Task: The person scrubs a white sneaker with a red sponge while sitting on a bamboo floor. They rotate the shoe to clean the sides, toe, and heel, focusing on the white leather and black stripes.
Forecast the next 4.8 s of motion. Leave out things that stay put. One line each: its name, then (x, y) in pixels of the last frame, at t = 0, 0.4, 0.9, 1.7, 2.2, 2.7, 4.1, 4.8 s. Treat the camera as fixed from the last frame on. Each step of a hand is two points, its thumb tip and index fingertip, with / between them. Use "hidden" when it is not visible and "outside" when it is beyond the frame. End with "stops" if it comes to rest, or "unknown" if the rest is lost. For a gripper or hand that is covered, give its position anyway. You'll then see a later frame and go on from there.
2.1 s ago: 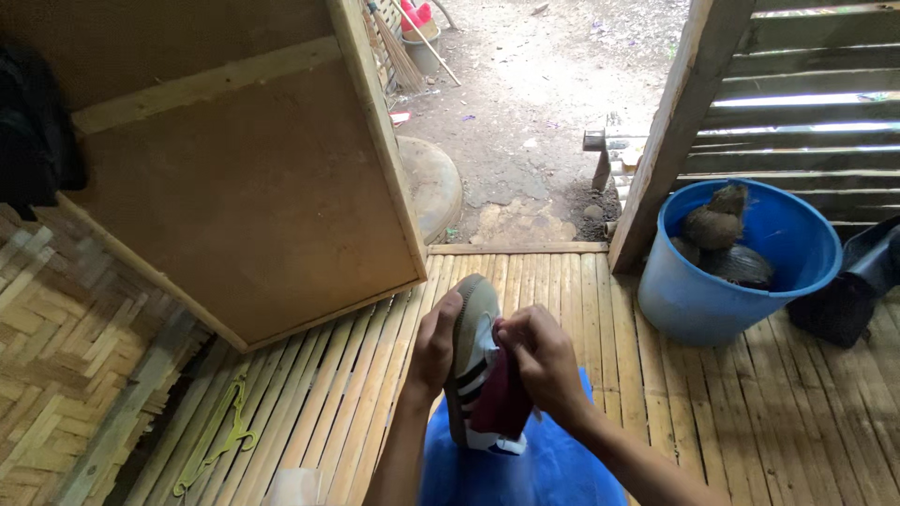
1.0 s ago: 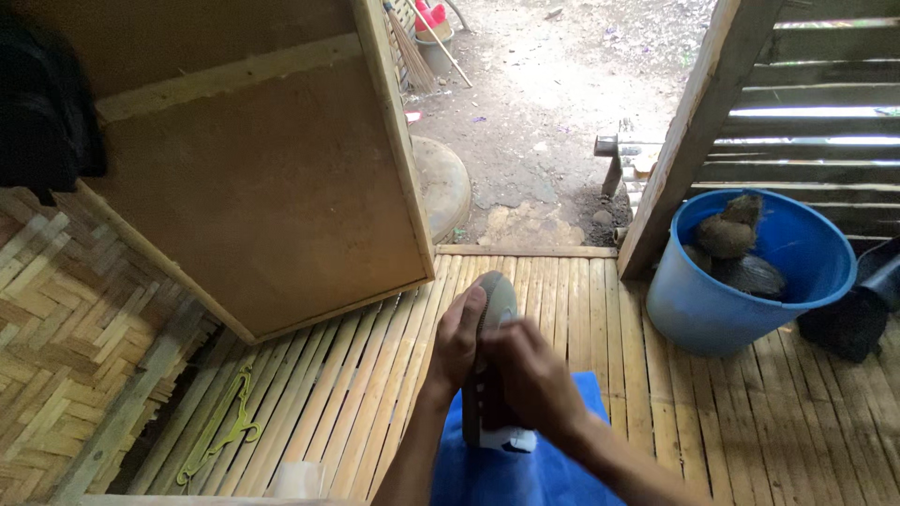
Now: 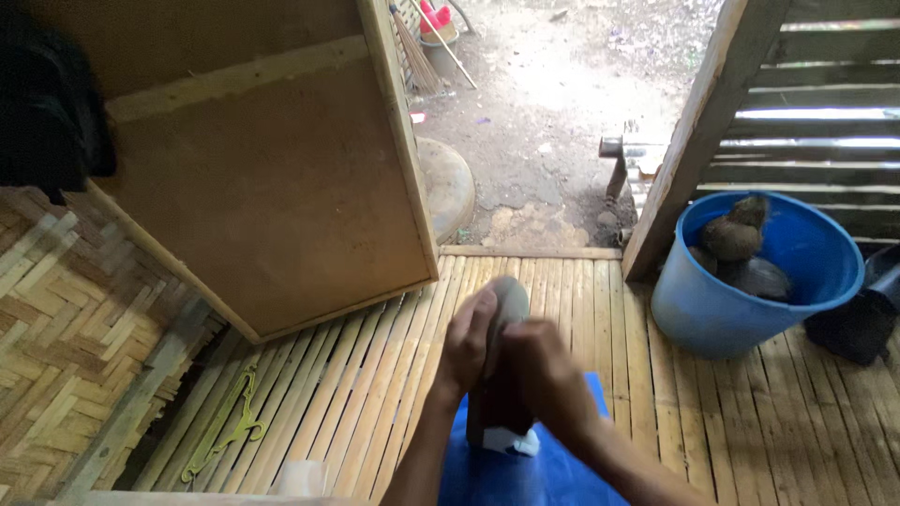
white sneaker with black stripes: (498, 354) (493, 363) (496, 364) (494, 367) (480, 370) (484, 376) (494, 385) (489, 391)
dark red sponge: (499, 396) (523, 444) (525, 445) (549, 321) (536, 335) (528, 364) hidden (533, 371)
left hand: (484, 296)/(499, 281) (483, 289)/(500, 279) (484, 288)/(500, 278) (470, 292)/(502, 285) (444, 293)/(483, 288) (464, 301)/(502, 297) (482, 322)/(514, 306) (467, 330)/(506, 321)
right hand: (512, 348)/(511, 334) (500, 372)/(495, 339) (505, 380)/(496, 333) (545, 254)/(552, 238) (519, 290)/(522, 280) (518, 300)/(516, 293) (512, 331)/(513, 325) (525, 314)/(524, 312)

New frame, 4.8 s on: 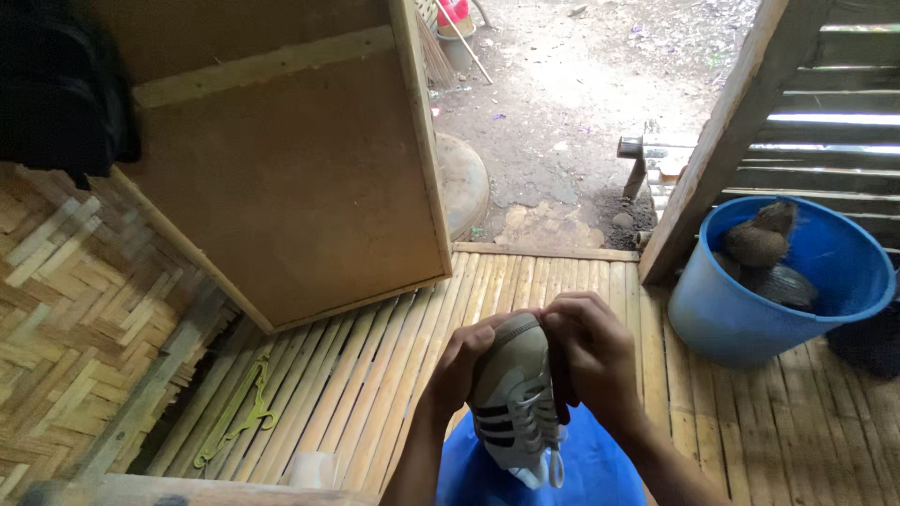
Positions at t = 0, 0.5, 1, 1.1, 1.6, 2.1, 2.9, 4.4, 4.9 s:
white sneaker with black stripes: (513, 396) (484, 394) (497, 389) (502, 388) (501, 386) (506, 384) (510, 391) stops
dark red sponge: (560, 377) (544, 405) (542, 411) (554, 415) (550, 402) (552, 390) (554, 366) (563, 358) (557, 355)
left hand: (492, 333)/(531, 324) (469, 306)/(492, 313) (479, 288)/(500, 306) (484, 288)/(504, 305) (485, 285)/(511, 298) (490, 283)/(515, 294) (494, 293)/(521, 304) (507, 287)/(534, 296) (496, 287)/(522, 295)
right hand: (553, 318)/(551, 316) (528, 347)/(524, 345) (526, 355)/(519, 355) (530, 354)/(524, 355) (534, 353)/(526, 355) (520, 335)/(519, 322) (539, 331)/(534, 319) (549, 318)/(551, 318) (548, 314)/(550, 311)

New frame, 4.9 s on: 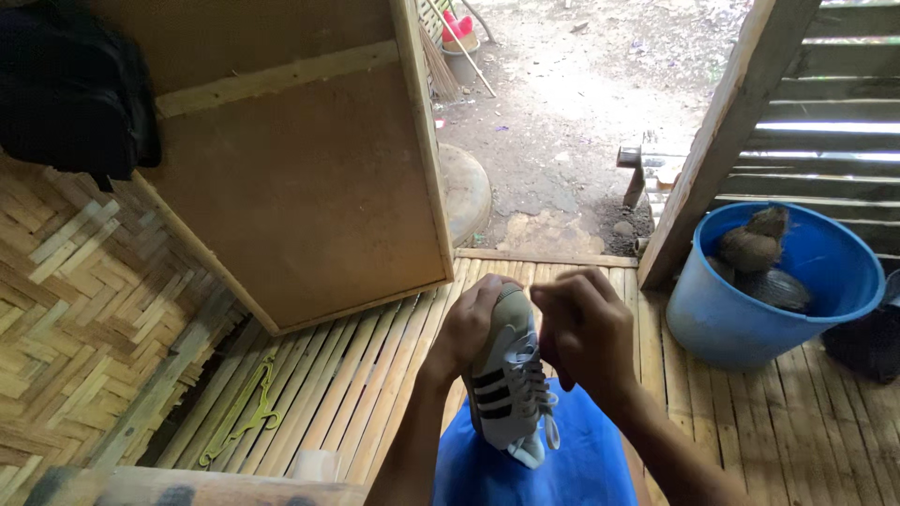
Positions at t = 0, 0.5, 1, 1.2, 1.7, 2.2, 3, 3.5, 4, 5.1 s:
white sneaker with black stripes: (509, 375) (510, 381) (514, 377) (521, 378) (513, 378) (523, 384) (510, 380) (511, 396) (509, 401) (494, 365)
dark red sponge: (550, 346) (550, 352) hidden hidden hidden (566, 370) (552, 385) (566, 425) (563, 461) (527, 331)
left hand: (492, 282)/(518, 291) (492, 289)/(514, 293) (499, 284)/(522, 289) (505, 288)/(527, 289) (504, 286)/(522, 289) (516, 292)/(534, 296) (500, 299)/(523, 298) (511, 304)/(538, 322) (513, 299)/(539, 318) (461, 270)/(471, 291)
right hand: (542, 307)/(543, 304) (536, 315)/(535, 308) (542, 344)/(536, 336) (539, 325)/(536, 314) (526, 347)/(519, 327) (548, 314)/(543, 306) (534, 314)/(522, 314) (518, 381)/(507, 378) (512, 402)/(505, 407) (516, 261)/(512, 258)

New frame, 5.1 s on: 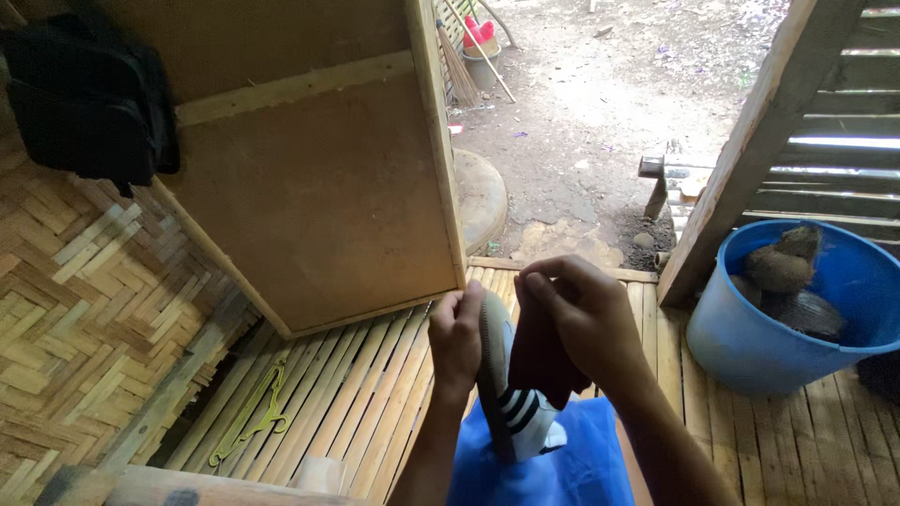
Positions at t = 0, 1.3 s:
white sneaker with black stripes: (506, 382) (497, 362)
dark red sponge: (541, 351) (497, 430)
left hand: (474, 283)/(484, 304) (470, 274)/(474, 277)
right hand: (532, 279)/(528, 274) (486, 395)/(482, 381)

